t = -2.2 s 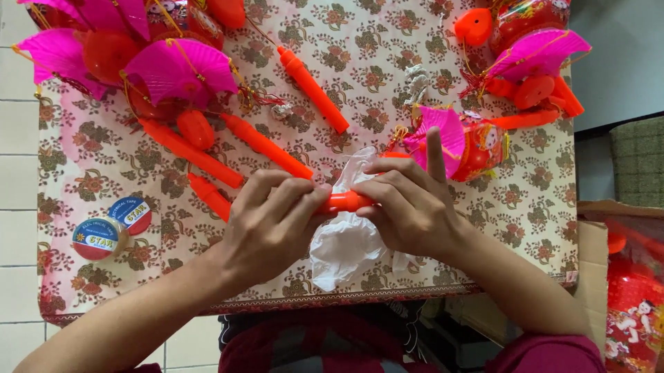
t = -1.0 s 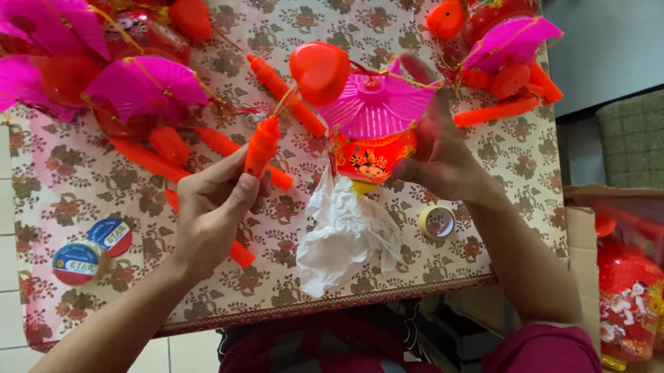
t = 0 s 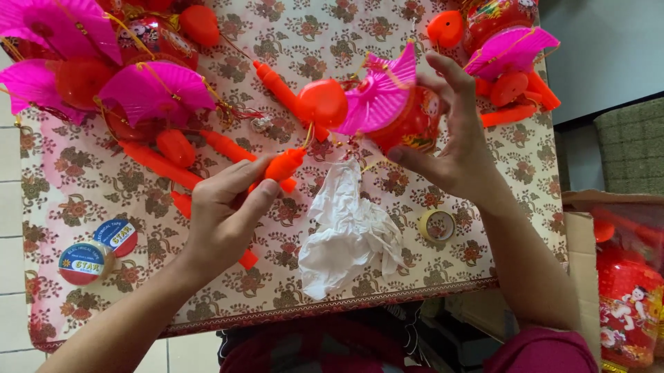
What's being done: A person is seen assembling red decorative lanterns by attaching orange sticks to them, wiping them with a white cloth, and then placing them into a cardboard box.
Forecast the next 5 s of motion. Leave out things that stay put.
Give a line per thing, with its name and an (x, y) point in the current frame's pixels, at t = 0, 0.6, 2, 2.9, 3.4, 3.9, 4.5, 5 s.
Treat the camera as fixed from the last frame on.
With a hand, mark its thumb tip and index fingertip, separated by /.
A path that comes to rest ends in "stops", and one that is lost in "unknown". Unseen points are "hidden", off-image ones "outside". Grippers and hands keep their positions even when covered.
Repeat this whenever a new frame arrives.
orange lantern handle stick: (270, 174) (287, 191) (313, 222) (309, 211) (305, 223) (307, 233) (309, 225) (297, 232)
left hand: (274, 181)/(284, 155) (301, 201)/(302, 181) (312, 225)/(311, 212) (312, 215)/(308, 206) (320, 237)/(307, 212) (314, 222)/(323, 226) (328, 236)/(308, 221) (327, 243)/(323, 221)
right hand: (389, 153)/(433, 59) (393, 159)/(389, 98) (319, 233)/(331, 204) (330, 226)/(338, 199) (333, 218)/(340, 208) (345, 233)/(331, 225) (337, 229)/(337, 211) (327, 233)/(326, 220)

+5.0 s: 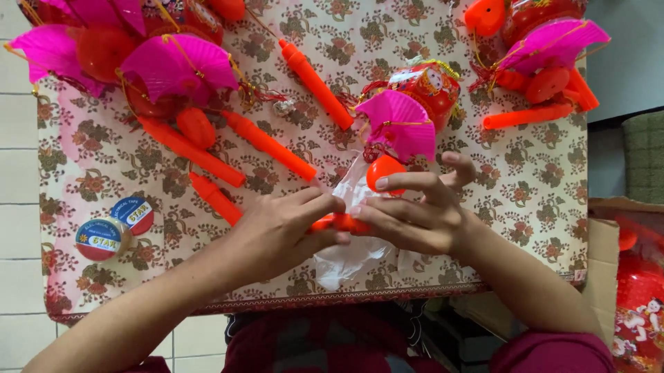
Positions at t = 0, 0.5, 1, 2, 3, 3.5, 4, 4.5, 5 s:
orange lantern handle stick: (320, 223) (321, 191) (331, 214) (348, 233) (277, 195) (324, 222) (314, 216) (288, 193) (271, 189)
blue AA battery: hidden (333, 185) (383, 195) (470, 211) (464, 210) (464, 210) (464, 210) (464, 210) hidden
blue AA battery: hidden hidden hidden hidden (349, 204) (500, 216) (474, 235) (466, 228) hidden
left hand: (349, 236)/(345, 212) (322, 190)/(333, 193) (345, 227)/(352, 207) (353, 241)/(354, 224) (317, 183)/(317, 189) (340, 238)/(325, 208) (342, 236)/(322, 204) (275, 197)/(294, 183) (251, 173)/(299, 183)
right hand: (351, 226)/(352, 214) (364, 181)/(364, 170) (361, 235)/(356, 221) (440, 240)/(465, 218) (364, 208)/(350, 192) (496, 219)/(503, 213) (466, 240)/(477, 231) (471, 226)/(492, 195) (351, 193)/(354, 183)

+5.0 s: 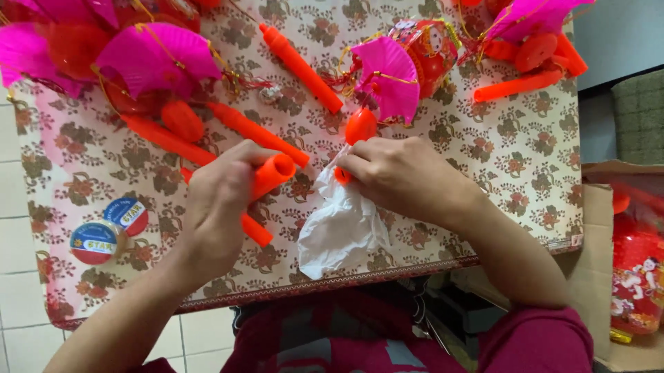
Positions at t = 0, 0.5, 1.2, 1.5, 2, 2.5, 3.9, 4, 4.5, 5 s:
orange lantern handle stick: (265, 176) (298, 180) (309, 173) (304, 168) (302, 167) (310, 167) (320, 169) (316, 173) (317, 170) (322, 175)
left hand: (242, 161)/(292, 170) (325, 199)/(312, 165) (317, 188)/(318, 148) (308, 181)/(296, 152) (279, 177)/(259, 142) (262, 161)/(252, 101) (306, 172)/(304, 164) (309, 176)/(301, 167) (313, 175)/(303, 163) (323, 186)/(324, 159)
right hand: (346, 177)/(348, 167) (345, 179)/(346, 146) (342, 167)/(344, 159) (348, 174)/(353, 157) (367, 173)/(373, 157) (373, 173)/(379, 158) (371, 174)/(368, 156) (369, 176)/(366, 158) (361, 179)/(364, 165) (371, 168)/(359, 169)

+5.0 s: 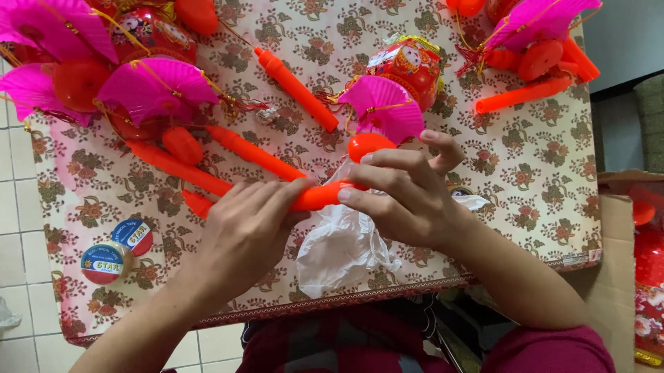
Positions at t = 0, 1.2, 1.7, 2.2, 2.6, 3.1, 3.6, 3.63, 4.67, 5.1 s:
red lantern with pink roof: (394, 88) (387, 97) (346, 153) (251, 140) (269, 148) (280, 156) (307, 172) (308, 174) (326, 175) (314, 163)
orange lantern handle stick: (308, 198) (280, 183) (229, 189) (188, 134) (186, 134) (197, 143) (230, 150) (232, 150) (247, 186) (235, 172)
white cloth: (340, 246) (340, 246) (340, 246) (340, 246) (345, 188) (364, 129) (379, 135) (379, 142) (336, 230) (339, 207)
white string bundle: hidden hidden hidden (389, 92) (389, 92) (395, 89) (423, 126) (428, 134) hidden hidden
left hand: (313, 208)/(312, 180) (303, 201)/(280, 191) (322, 232)/(309, 213) (181, 167)/(254, 132) (205, 171)/(227, 126) (235, 185)/(236, 125) (283, 206)/(268, 139) (287, 209)/(270, 139) (337, 227)/(316, 188) (322, 213)/(289, 173)
right hand: (355, 192)/(343, 193) (383, 134)/(408, 53) (354, 201)/(379, 140) (350, 235)/(339, 152) (360, 151)/(348, 152) (364, 148)/(388, 142) (392, 128)/(401, 107) (396, 137)/(411, 117) (338, 207)/(365, 146) (332, 203)/(352, 137)

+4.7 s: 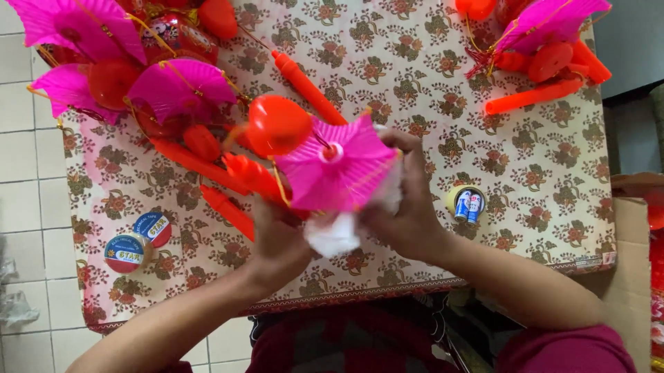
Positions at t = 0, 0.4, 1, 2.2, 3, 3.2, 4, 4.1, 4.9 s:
red lantern with pink roof: (337, 171) (325, 160) (316, 162) (338, 184) (326, 158) (314, 153) (327, 186) (343, 198) (322, 157)
orange lantern handle stick: (261, 181) (251, 167) (246, 157) (261, 181) (255, 143) (256, 142) (251, 164) (252, 180) (240, 150)
white cloth: (348, 220) (351, 197) (339, 219) (420, 183) (359, 218) (368, 206) (422, 173) (423, 204) (409, 183)
white string bundle: hidden hidden (382, 174) hidden (376, 161) (376, 149) (400, 165) (404, 168) (419, 112)
left hand: (347, 222)/(327, 185) (333, 208)/(301, 170) (301, 206)/(280, 157) (350, 239)/(317, 180) (306, 209)/(317, 174) (296, 197)/(302, 157) (320, 220)/(311, 207) (323, 234)/(316, 218) (294, 198)/(288, 177)
right hand: (348, 202)/(375, 143) (342, 198)/(363, 134) (336, 213)/(361, 133) (372, 177)/(356, 166) (339, 211)/(376, 135) (344, 198)/(370, 132) (374, 229)/(362, 171) (364, 220)/(356, 164) (367, 197)/(373, 147)

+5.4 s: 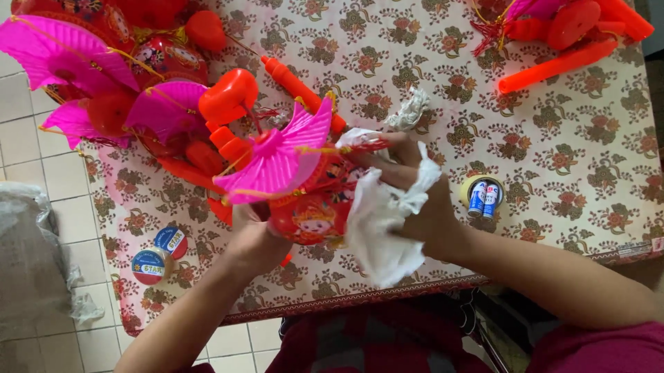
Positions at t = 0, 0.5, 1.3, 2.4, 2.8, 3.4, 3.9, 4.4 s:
red lantern with pink roof: (301, 178) (302, 180) (332, 185) (303, 162) (309, 155) (330, 171) (300, 155) (335, 176)
orange lantern handle stick: (233, 150) (234, 162) (253, 175) (231, 151) (233, 164) (256, 183) (238, 167) (262, 175)
white cloth: (384, 218) (383, 191) (399, 161) (379, 190) (344, 212) (400, 173) (361, 210) (377, 214)
left hand: (290, 217)/(289, 177) (301, 225)/(303, 191) (329, 215)/(317, 179) (296, 213)/(283, 166) (318, 213)/(278, 160) (328, 222)/(303, 186) (261, 205)/(257, 155) (317, 234)/(300, 177)
right hand: (352, 203)/(355, 152) (370, 186)/(373, 142) (364, 181)/(356, 154) (380, 183)/(371, 179) (333, 187)/(334, 131) (349, 177)/(349, 138) (338, 192)/(350, 135) (369, 191)/(359, 200)

